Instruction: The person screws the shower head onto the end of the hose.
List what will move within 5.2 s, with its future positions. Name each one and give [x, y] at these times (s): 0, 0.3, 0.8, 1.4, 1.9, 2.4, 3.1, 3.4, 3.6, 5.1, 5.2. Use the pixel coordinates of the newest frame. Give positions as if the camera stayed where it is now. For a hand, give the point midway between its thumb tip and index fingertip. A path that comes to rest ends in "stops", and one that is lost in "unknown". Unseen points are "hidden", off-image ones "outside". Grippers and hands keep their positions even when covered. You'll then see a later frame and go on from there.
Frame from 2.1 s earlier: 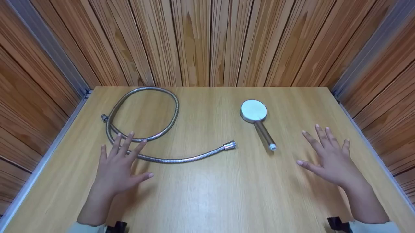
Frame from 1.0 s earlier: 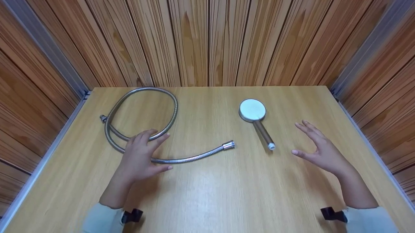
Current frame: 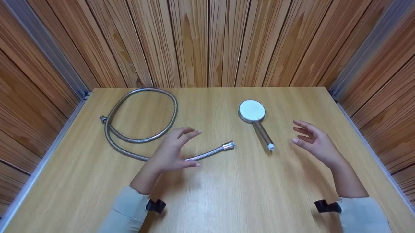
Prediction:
chrome shower head: [254, 118] [254, 118] [254, 118] [254, 118] [254, 118] [254, 118] [253, 119] [250, 116] [252, 114] [278, 106] [280, 107]
left hand: [204, 149] [209, 149] [213, 149] [217, 150] [221, 150] [225, 151] [225, 151] [225, 150] [225, 150] [231, 145] [232, 145]
right hand: [297, 131] [295, 131] [293, 130] [286, 131] [279, 131] [272, 132] [266, 133] [264, 133] [261, 134] [268, 126] [269, 126]

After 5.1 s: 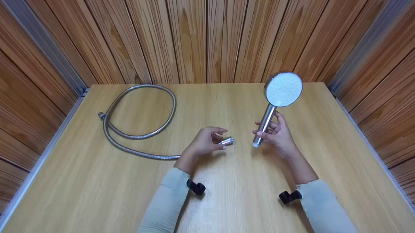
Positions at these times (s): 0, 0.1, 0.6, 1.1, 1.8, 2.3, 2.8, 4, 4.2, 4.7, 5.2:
chrome shower head: [277, 101] [278, 102] [282, 102] [284, 105] [286, 106] [289, 104] [292, 99] [291, 94] stops
left hand: [230, 140] [230, 140] [231, 142] [232, 143] [233, 142] [237, 137] [240, 132] [246, 128] stops
right hand: [267, 122] [268, 121] [272, 118] [274, 120] [277, 119] [278, 117] [280, 110] [277, 101] stops

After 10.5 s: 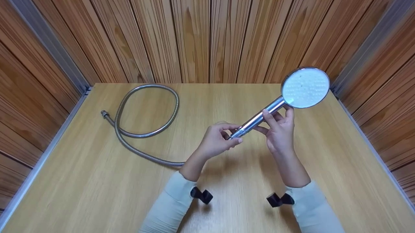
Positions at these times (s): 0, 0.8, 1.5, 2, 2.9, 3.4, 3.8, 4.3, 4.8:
chrome shower head: [289, 97] [290, 98] [289, 98] [288, 99] [287, 102] [290, 101] [291, 100] [300, 102] [302, 103]
left hand: [245, 134] [245, 133] [245, 133] [245, 136] [244, 139] [244, 136] [244, 135] [228, 145] [218, 149]
right hand: [276, 105] [276, 106] [276, 107] [275, 107] [273, 110] [276, 109] [276, 110] [285, 110] [286, 110]

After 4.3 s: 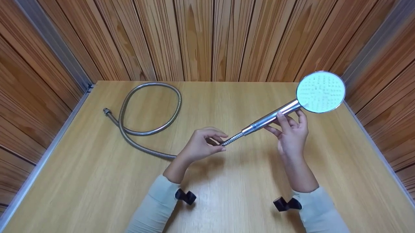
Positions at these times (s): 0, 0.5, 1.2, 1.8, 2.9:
chrome shower head: [303, 101] [305, 102] [303, 108] [292, 119] [287, 128]
left hand: [230, 144] [221, 148] [214, 151] [215, 151] [209, 147]
right hand: [288, 109] [290, 109] [290, 115] [283, 126] [279, 135]

